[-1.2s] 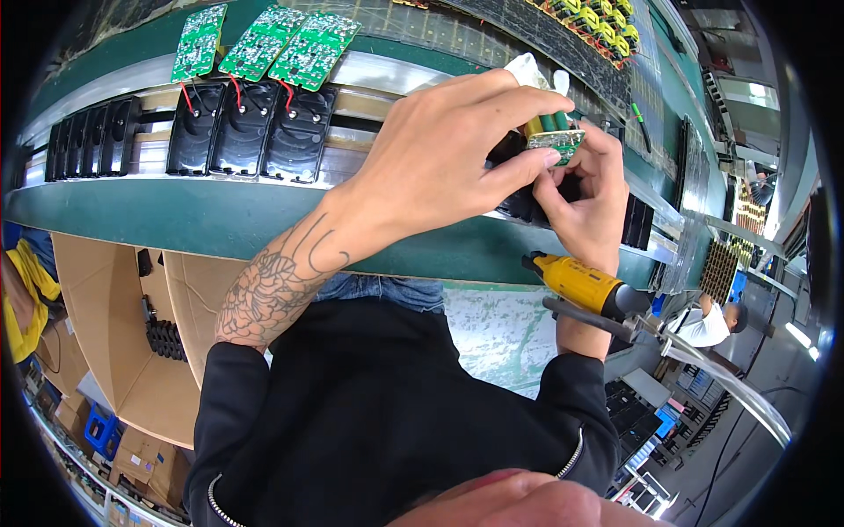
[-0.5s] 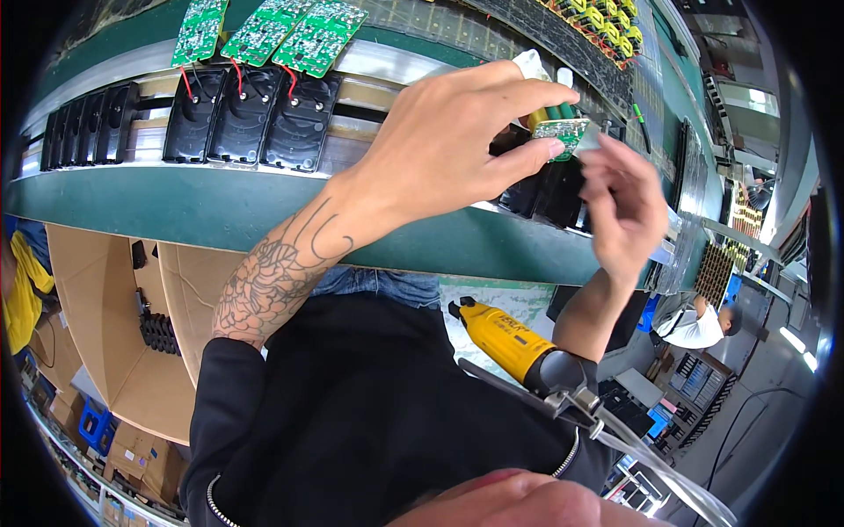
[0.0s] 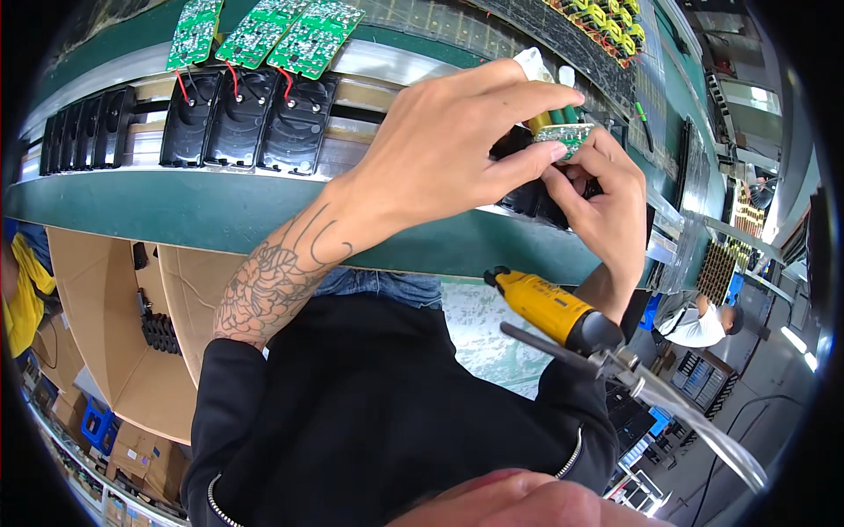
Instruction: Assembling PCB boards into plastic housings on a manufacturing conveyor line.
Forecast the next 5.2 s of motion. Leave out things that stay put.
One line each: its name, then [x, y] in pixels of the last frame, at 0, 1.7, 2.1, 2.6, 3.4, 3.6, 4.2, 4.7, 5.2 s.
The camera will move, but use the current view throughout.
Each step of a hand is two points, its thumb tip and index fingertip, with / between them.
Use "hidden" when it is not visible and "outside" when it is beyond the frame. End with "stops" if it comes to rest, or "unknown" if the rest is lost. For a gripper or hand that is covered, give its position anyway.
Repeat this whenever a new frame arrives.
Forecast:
green circuit board with wires: [562, 138] [595, 150] [589, 143] [584, 146] [553, 120] [554, 124] [549, 127] [548, 126] [544, 107]
yellow pneumatic tool: [554, 311] [554, 311] [554, 311] [554, 311] [526, 320] [623, 249] [615, 180] [608, 176] [612, 256]
left hand: [526, 148]/[569, 105] [546, 137]/[548, 130] [550, 138]/[560, 110] [540, 134]/[546, 117] [530, 137]/[544, 93] [526, 133]/[545, 88] [523, 140]/[534, 102] [522, 139]/[531, 102] [521, 130]/[530, 94]
right hand: [551, 173]/[559, 171] [566, 170]/[576, 165] [562, 165]/[572, 158] [560, 177]/[568, 168] [528, 363]/[525, 313] [605, 259]/[631, 223] [614, 156]/[640, 134] [612, 153]/[637, 131] [626, 251]/[660, 215]

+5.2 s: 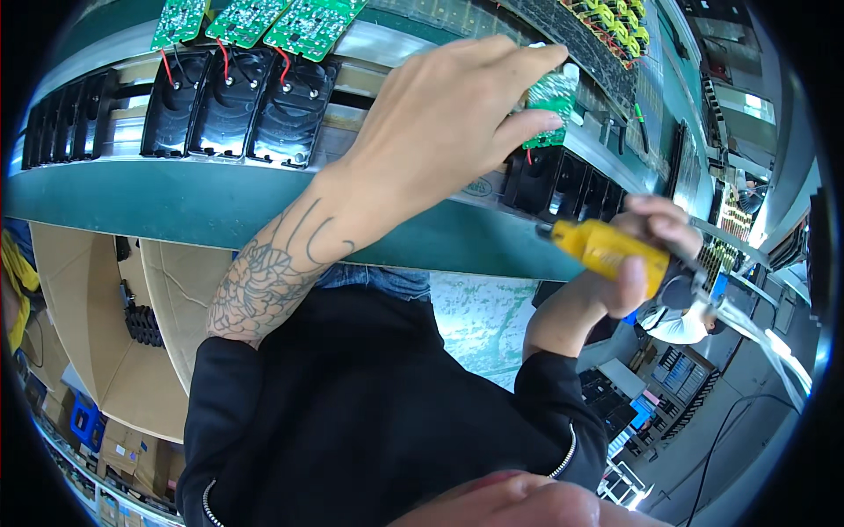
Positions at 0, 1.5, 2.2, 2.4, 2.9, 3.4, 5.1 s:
green circuit board with wires: [550, 103] [325, 18] stops
yellow pneumatic tool: [616, 256] hidden [586, 278] stops
left hand: [525, 124]/[535, 89] [603, 404]/[627, 371] [597, 496]/[622, 475] [633, 472]/[655, 456] [508, 326]/[560, 322] unknown
right hand: [626, 248]/[658, 214] [630, 220]/[634, 216] [626, 216]/[630, 210] [625, 207]/[626, 201] [615, 213]/[618, 209] [607, 192]/[605, 193] [694, 500]/[697, 514]

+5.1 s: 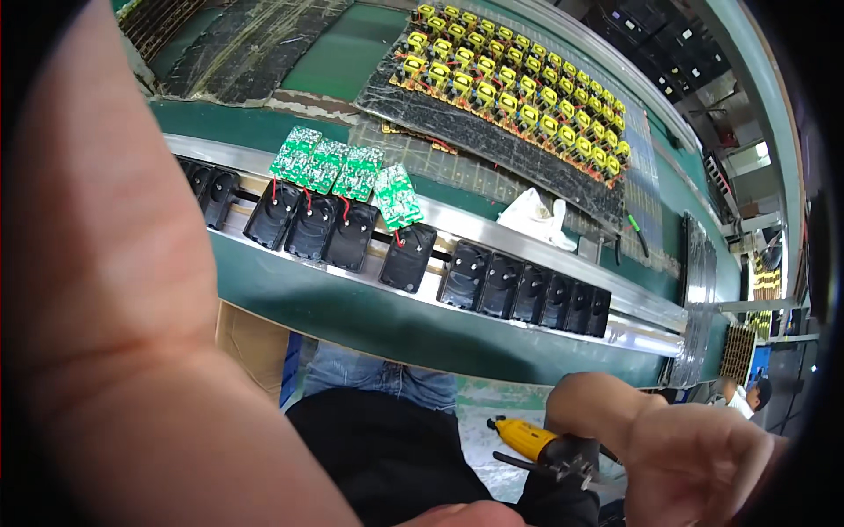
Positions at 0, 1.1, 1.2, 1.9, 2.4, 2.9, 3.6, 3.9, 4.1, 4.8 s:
green circuit board with wires: [397, 198] [397, 198] [397, 198] [395, 189] [387, 194] [379, 187] [368, 178] stops
green circuit board with wires: hidden [618, 175] [615, 173] [623, 223] [606, 238] [468, 175] [503, 184] [484, 171] [490, 184] [489, 201]
black plastic housing: [409, 257] [409, 257] [409, 257] [388, 251] hidden hidden hidden hidden hidden [346, 240]
left hand: [506, 437]/[543, 348] [368, 270]/[391, 251] [360, 274]/[385, 256] [396, 211]/[394, 149] [392, 250]/[415, 204] [449, 171]/[450, 135] [483, 179]/[500, 174] [468, 178]/[477, 159] [470, 179]/[472, 148] [474, 205]/[480, 163]

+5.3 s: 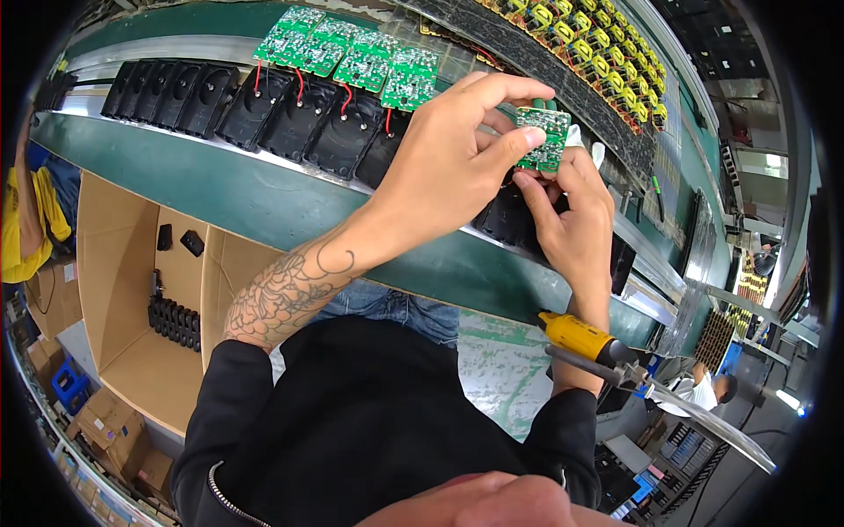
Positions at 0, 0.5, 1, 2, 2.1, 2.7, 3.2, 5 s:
green circuit board with wires: [542, 140] [535, 149] [529, 153] [527, 153] [527, 153] [527, 154] [526, 154] [543, 156]
yellow pneumatic tool: [583, 339] [583, 339] [583, 339] [584, 211] [584, 210] [588, 214] [599, 242] [547, 324]
left hand: [527, 142]/[545, 100] [520, 157]/[537, 108] [515, 160]/[525, 108] [514, 162]/[522, 110] [513, 163]/[523, 110] [514, 167]/[523, 112] [513, 164]/[522, 112] [525, 169]/[534, 121]
right hand: [524, 181]/[531, 172] [514, 186]/[524, 172] [625, 354]/[641, 279] [593, 200]/[616, 170] [592, 201]/[617, 171] [596, 201]/[619, 175] [611, 239]/[647, 204] [544, 201]/[548, 195]

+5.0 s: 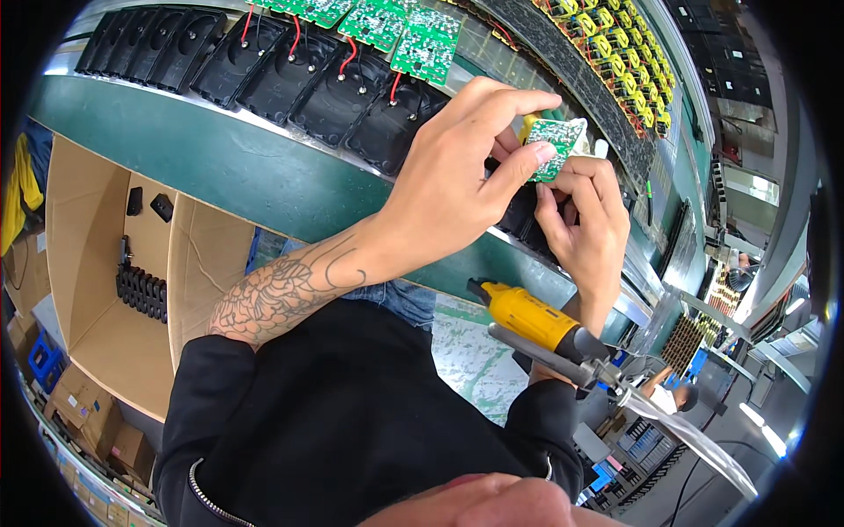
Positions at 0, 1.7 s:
yellow pneumatic tool: [535, 320] [603, 219]
right hand: [544, 192]/[551, 187] [633, 234]/[648, 186]

